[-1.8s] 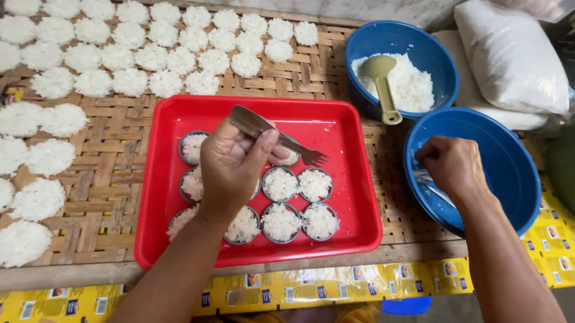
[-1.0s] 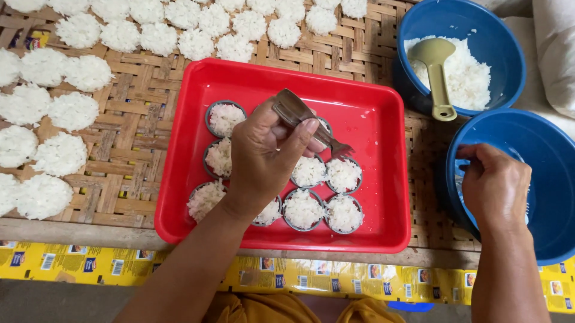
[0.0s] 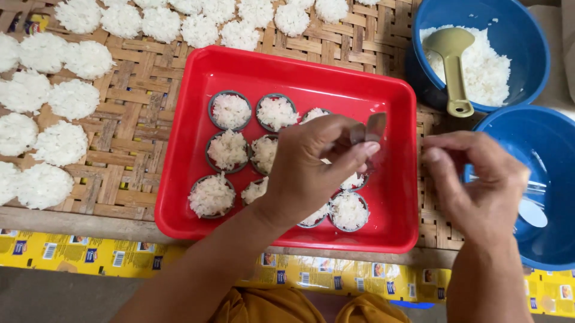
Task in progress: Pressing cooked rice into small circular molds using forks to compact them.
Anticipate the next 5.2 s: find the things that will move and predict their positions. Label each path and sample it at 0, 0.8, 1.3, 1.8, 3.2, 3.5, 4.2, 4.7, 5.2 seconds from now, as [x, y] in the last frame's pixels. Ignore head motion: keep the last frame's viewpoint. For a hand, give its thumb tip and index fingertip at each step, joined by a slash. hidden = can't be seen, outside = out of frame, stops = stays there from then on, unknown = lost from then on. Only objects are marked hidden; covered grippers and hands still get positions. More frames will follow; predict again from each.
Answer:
metal fork with plain handle: [374, 139] [458, 195] [447, 205] [437, 211] [429, 210] [425, 215] [426, 213] [425, 222] [433, 223]
metal fork with ornate handle: [359, 144] [315, 178] [306, 186] [316, 205] [292, 221] [297, 222] [298, 221] [296, 216] [291, 223]
left hand: [372, 151]/[370, 147] [316, 172]/[322, 166] [313, 185]/[327, 198] [328, 208]/[336, 206] [306, 223]/[307, 213] [311, 224]/[312, 216] [312, 224]/[315, 217] [310, 220]/[312, 211] [305, 226]/[309, 219]
right hand: [431, 150]/[431, 143] [461, 186]/[469, 181] [438, 196]/[458, 189] [429, 202]/[446, 200] [418, 202]/[433, 200] [414, 205]/[432, 202] [413, 207]/[430, 204] [415, 212]/[435, 209] [430, 215]/[452, 212]

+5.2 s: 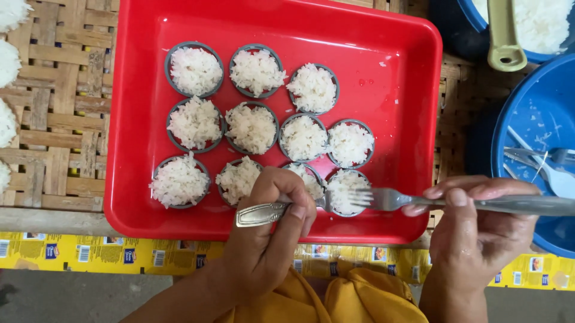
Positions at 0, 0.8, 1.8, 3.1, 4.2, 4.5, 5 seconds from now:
metal fork with plain handle: [460, 203] [457, 200] [468, 215] [465, 214] [457, 219] [477, 189] [473, 179]
metal fork with ornate handle: [284, 208] [289, 206] [313, 203] [291, 206] [287, 210] [289, 185] [338, 145]
left hand: [301, 212]/[307, 205] [307, 208]/[310, 199] [327, 206]/[333, 198] [306, 209]/[311, 203] [305, 214]/[308, 210] [310, 191]/[317, 182] [354, 150]/[363, 142]
right hand: [457, 192]/[487, 191] [454, 191]/[467, 181] [461, 202]/[482, 202] [464, 202]/[482, 200] [452, 213]/[462, 206] [485, 177]/[510, 174] [463, 165]/[481, 164]

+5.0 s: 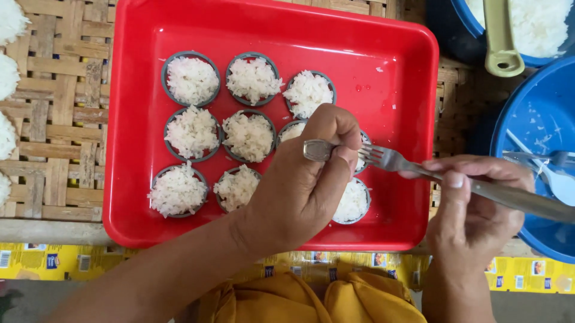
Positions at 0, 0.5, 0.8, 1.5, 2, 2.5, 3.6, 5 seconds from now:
metal fork with plain handle: [467, 184] [469, 185] [457, 186] [461, 159] [464, 162] [459, 164] [448, 148] [462, 181]
metal fork with ornate handle: [332, 153] [321, 149] [323, 151] [326, 143] [311, 143] [311, 139] [304, 148] [320, 162]
left hand: [348, 157]/[356, 149] [338, 153]/[345, 150] [341, 155]/[347, 155] [342, 148]/[347, 147] [324, 151]/[331, 145] [330, 143]/[333, 140] [321, 153]/[327, 148] [338, 170]/[346, 163]
right hand: [457, 171]/[475, 169] [464, 171]/[478, 173] [444, 176]/[462, 173] [452, 149]/[468, 147] [456, 150]/[471, 149] [450, 154]/[468, 149] [439, 138]/[455, 135] [452, 170]/[467, 169]

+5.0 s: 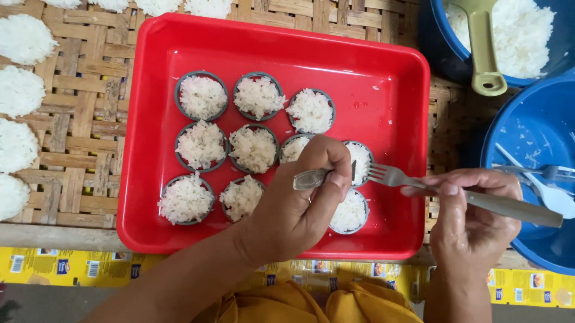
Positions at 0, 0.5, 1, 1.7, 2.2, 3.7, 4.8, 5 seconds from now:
metal fork with plain handle: [462, 195] [456, 189] [459, 191] [468, 198] [449, 196] [441, 195] [440, 196] [448, 198]
metal fork with ornate handle: [323, 177] [327, 177] [330, 173] [314, 170] [316, 170] [304, 168] [316, 171] [316, 169]
left hand: [340, 184]/[347, 177] [343, 183]/[349, 176] [346, 179]/[352, 167] [328, 177]/[334, 168] [331, 174]/[335, 168] [317, 175]/[325, 164] [332, 174]/[338, 168] [331, 172]/[338, 168]
right hand: [452, 184]/[466, 183] [451, 180]/[464, 177] [454, 181]/[468, 181] [471, 185]/[487, 189] [445, 183]/[459, 185] [438, 185]/[452, 184] [431, 187]/[448, 186] [441, 189]/[457, 186]

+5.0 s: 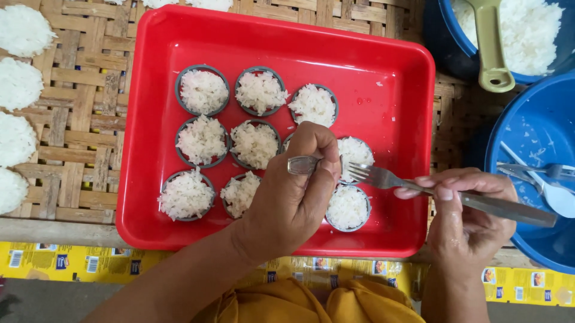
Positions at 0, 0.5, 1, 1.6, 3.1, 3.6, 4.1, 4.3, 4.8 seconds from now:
metal fork with plain handle: [449, 195] [443, 194] [437, 191] [423, 189] [460, 187] [455, 183] [434, 172] [420, 169] [416, 168]
metal fork with ornate handle: [316, 165] [316, 168] [308, 163] [282, 160] [318, 168] [262, 159] [239, 169] [232, 172] [252, 169]
left hand: [331, 169]/[338, 164] [327, 175]/[336, 167] [321, 171]/[324, 162] [301, 160]/[299, 149] [332, 178]/[337, 166] [285, 158]/[281, 147] [258, 171]/[260, 161] [254, 173]/[255, 160] [269, 176]/[272, 166]
right hand: [443, 185]/[459, 183] [433, 184]/[449, 183] [428, 183]/[444, 181] [406, 185]/[419, 182] [450, 177]/[464, 174] [451, 174]/[463, 168] [417, 161]/[433, 156] [406, 162]/[413, 158] [400, 159]/[411, 157]

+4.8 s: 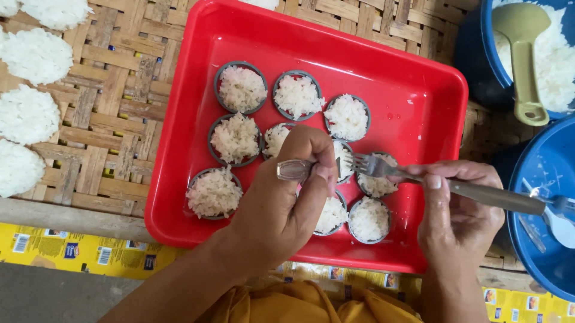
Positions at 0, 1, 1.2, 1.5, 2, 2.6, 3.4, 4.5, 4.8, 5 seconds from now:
metal fork with plain handle: [446, 185] [458, 193] [440, 187] [441, 187] [442, 186] [432, 181] [413, 174] [469, 130] stops
metal fork with ornate handle: [310, 169] [295, 161] [294, 168] [288, 169] [293, 167] [293, 165] [283, 168] [348, 85] [346, 89] [341, 86]
left hand: [325, 177]/[332, 168] [309, 173]/[313, 164] [312, 171]/[318, 166] [308, 174]/[310, 167] [310, 173]/[314, 164] [309, 171]/[314, 161] [302, 175]/[304, 168] [361, 97]/[364, 92] [364, 104]/[368, 95] [358, 94]/[358, 87]
right hand: [431, 175]/[442, 174] [448, 184]/[461, 182] [428, 180]/[435, 177] [431, 180]/[442, 174] [430, 178]/[442, 174] [419, 175]/[426, 170] [397, 168]/[404, 164] [456, 118]/[466, 117] stops

